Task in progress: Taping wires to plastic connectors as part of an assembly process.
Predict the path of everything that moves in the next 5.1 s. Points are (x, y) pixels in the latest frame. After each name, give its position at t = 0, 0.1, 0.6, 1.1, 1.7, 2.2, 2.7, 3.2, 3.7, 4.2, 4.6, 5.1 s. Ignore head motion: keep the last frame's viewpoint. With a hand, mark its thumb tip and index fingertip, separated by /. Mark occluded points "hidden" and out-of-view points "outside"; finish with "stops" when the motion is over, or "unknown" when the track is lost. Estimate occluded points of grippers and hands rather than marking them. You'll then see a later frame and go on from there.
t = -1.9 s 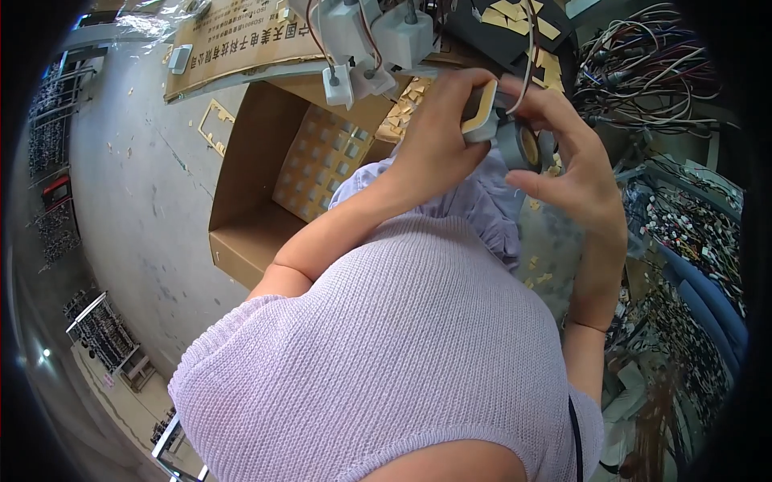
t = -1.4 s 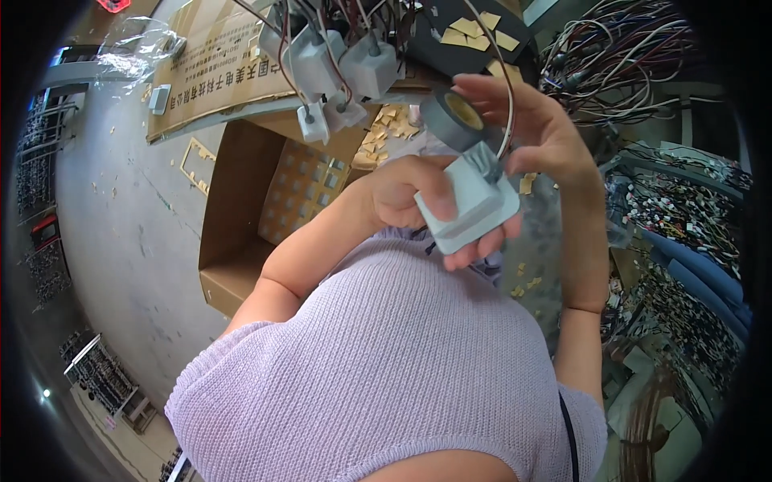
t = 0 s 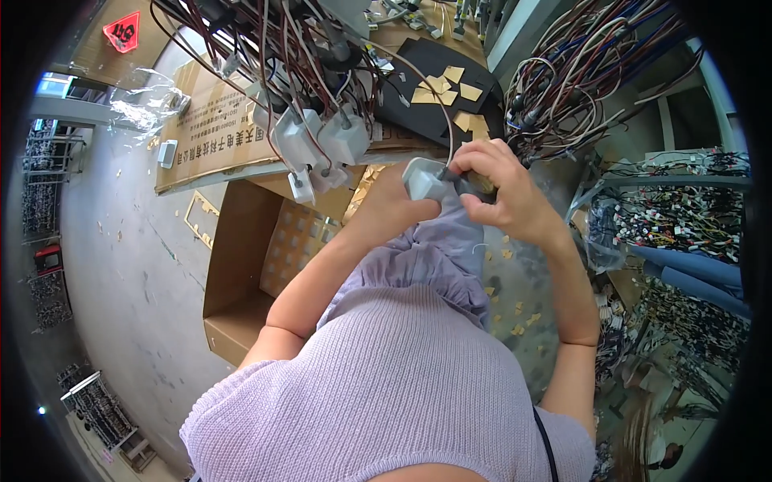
gray tape roll: (478, 184) (474, 189) (431, 165) (471, 181) (444, 197) (423, 180) (430, 207) (379, 213) (407, 224) (427, 198) (447, 170) (481, 126)
white wired plastic connector: (426, 181) (423, 178) (432, 231) (413, 223) (414, 227) (411, 213) (407, 265) (382, 244) (367, 219) (327, 260) (238, 202) hidden
left hand: (434, 211)/(439, 183) (435, 203)/(434, 172) (419, 238)/(470, 244) (414, 234)/(446, 231) (422, 252)/(444, 239) (429, 224)/(426, 218) (424, 237)/(447, 247) (392, 220)/(398, 212) (375, 226)/(376, 214) (319, 287)/(331, 284) (245, 216)/(222, 180) (433, 204)/(413, 120)
right hand: (473, 198)/(462, 175) (466, 203)/(462, 177) (467, 216)/(444, 134) (469, 211)/(444, 182) (445, 221)/(416, 169) (444, 189)/(439, 168) (436, 243)/(402, 199) (406, 220)/(404, 204) (391, 222)/(395, 210) (390, 275)/(393, 284) (404, 42)/(383, 41) (481, 155)/(464, 151)

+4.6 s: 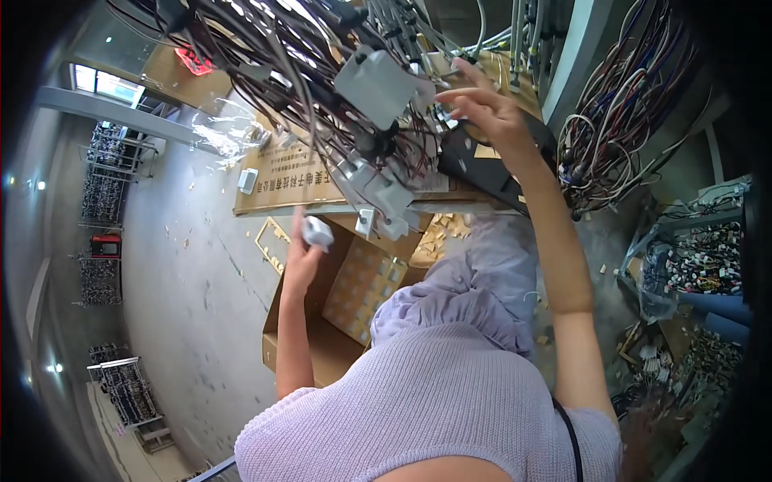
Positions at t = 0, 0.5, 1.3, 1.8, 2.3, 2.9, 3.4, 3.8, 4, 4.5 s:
gray tape roll: (504, 223) (531, 185) (570, 231) (549, 239) (487, 223) (486, 216) (540, 194) (535, 224) (472, 194) (502, 221)
white wired plastic connector: hidden (504, 175) (497, 231) (503, 233) (496, 260) (483, 302) (496, 231) (491, 213) (486, 207) (475, 281)
left hand: (322, 246)/(303, 211) (488, 253)/(474, 179) (515, 265)/(519, 203) (510, 254)/(510, 195) (521, 246)/(522, 205) (462, 300)/(522, 350) (506, 262)/(518, 247) (503, 249)/(507, 220) (500, 230)/(487, 197) (461, 280)/(515, 308)
right hand: (467, 104)/(450, 102) (530, 212)/(517, 207) (570, 249)/(568, 196) (529, 273)/(529, 208) (546, 273)/(532, 173) (532, 258)/(503, 239) (545, 216)/(516, 205) (538, 241)/(524, 206) (515, 235)/(502, 195) (526, 263)/(501, 227)

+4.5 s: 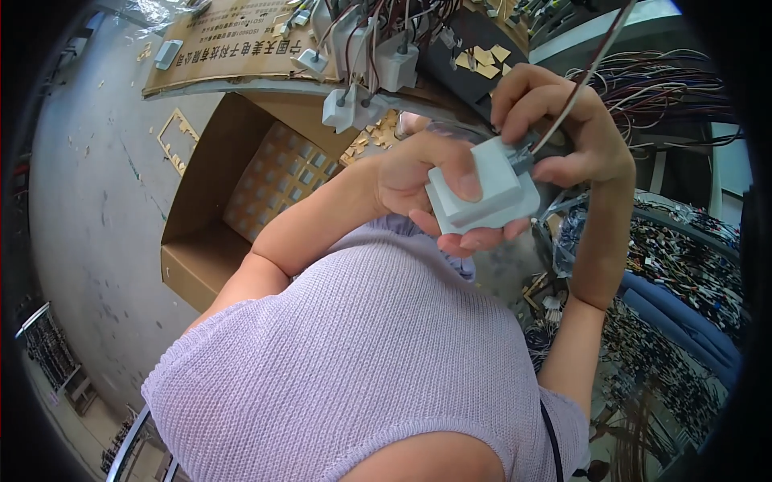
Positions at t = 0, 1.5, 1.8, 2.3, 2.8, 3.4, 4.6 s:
gray tape roll: (521, 130) (494, 95) (534, 125) (503, 90) (470, 77) (500, 201) hidden
white wired plastic connector: (481, 188) (480, 143) (456, 186) (450, 142) (450, 171) (395, 189) (302, 23)
left hand: (470, 183)/(518, 229) (515, 153)/(516, 125) (494, 133)/(508, 150) (489, 147)/(486, 135) (477, 117)/(487, 137) (429, 217)/(437, 196) (464, 191)/(486, 172)
right hand: (540, 182)/(516, 137) (523, 130)/(532, 57) (510, 164)/(506, 118) (481, 112)/(484, 56) (494, 109)/(491, 79) (458, 202)/(477, 184) (536, 52)/(517, 61)

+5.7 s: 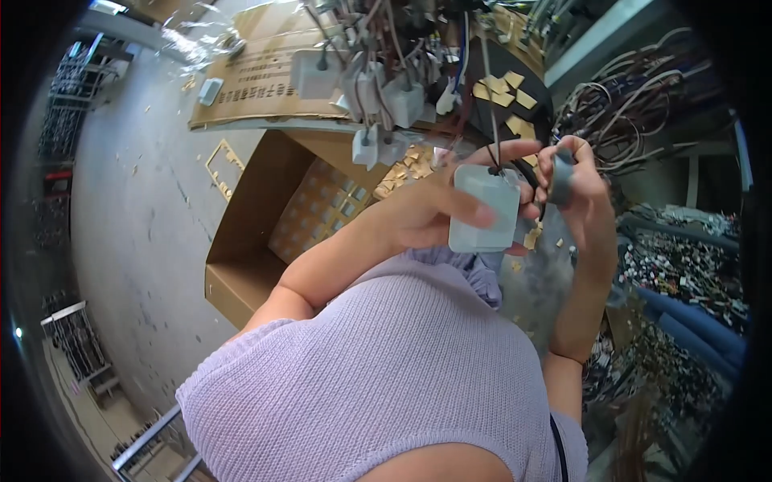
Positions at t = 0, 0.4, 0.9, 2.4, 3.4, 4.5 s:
gray tape roll: (561, 177) (604, 160) (578, 190) (515, 155) (484, 125) (516, 157)
white wired plastic connector: (484, 210) (432, 190) (518, 186) (498, 241) (491, 168) (487, 190)
left hand: (495, 210)/(538, 167) (382, 224)/(438, 268) (533, 217)/(546, 161) (476, 236)/(527, 287) (497, 195)/(508, 174) (503, 204)/(512, 199)
right hand: (570, 161)/(562, 146) (608, 162)/(595, 135) (551, 217)/(577, 156) (539, 189)/(524, 188) (573, 150)/(534, 139) (537, 183)/(535, 121)

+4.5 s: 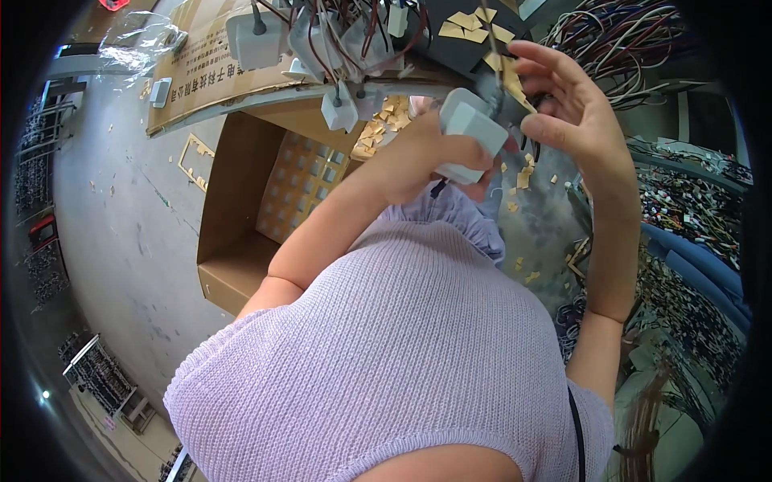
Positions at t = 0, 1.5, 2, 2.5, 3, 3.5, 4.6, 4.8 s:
gray tape roll: (497, 96) (399, 119) (449, 137) (402, 133) (449, 72) (492, 21) (602, 189) (569, 159)
white wired plastic connector: (469, 136) (444, 158) (405, 189) (410, 189) (352, 204) (238, 215) (365, 107) (365, 107)
white wired plastic connector: hidden hidden hidden hidden outside outside (563, 131) (524, 115)
left hand: (490, 151)/(499, 144) (437, 124)/(443, 112) (406, 118)/(453, 165) (422, 152)/(438, 145) (381, 188)/(389, 180) (233, 212)/(239, 209) (521, 140)/(517, 71) (510, 119)/(521, 93)
right hand: (526, 123)/(514, 55) (454, 145)/(466, 98) (457, 145)/(442, 98) (427, 155)/(435, 126) (395, 190)/(405, 165) outside/(474, 10) (605, 152)/(581, 115) (580, 118)/(549, 108)

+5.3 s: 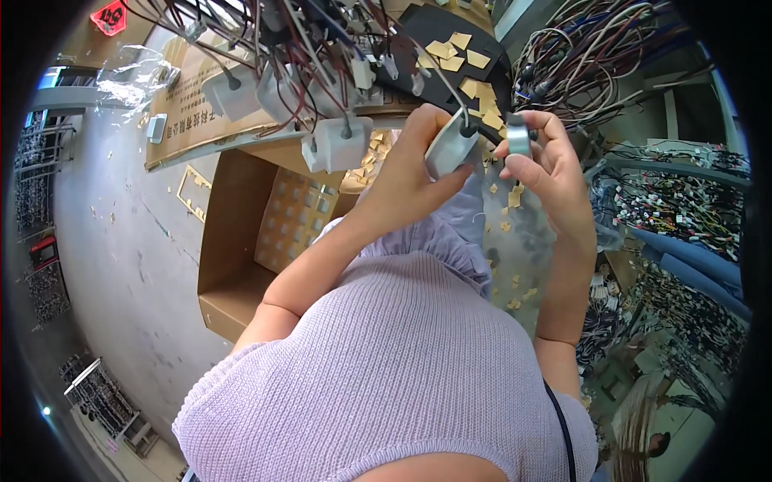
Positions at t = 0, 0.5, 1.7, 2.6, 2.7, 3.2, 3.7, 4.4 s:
gray tape roll: (517, 142) (508, 163) (444, 151) (484, 169) (439, 106) (497, 144) (450, 127) (431, 145)
white wired plastic connector: (452, 146) (455, 161) (422, 244) (446, 134) (439, 142) (458, 220) (445, 179) (440, 195)
left hand: (467, 172)/(455, 129) (463, 183)/(476, 127) (417, 240)/(489, 270) (457, 149)/(444, 116) (459, 157)/(456, 130) (432, 210)/(495, 224) (458, 151)/(475, 177) (456, 173)/(451, 160)
right hand: (514, 155)/(516, 118) (503, 196)/(489, 135) (491, 185)/(471, 173) (473, 139)/(471, 138) (497, 112)/(477, 130) (501, 188)/(466, 146) (489, 148)/(474, 92) (460, 155)/(456, 118)

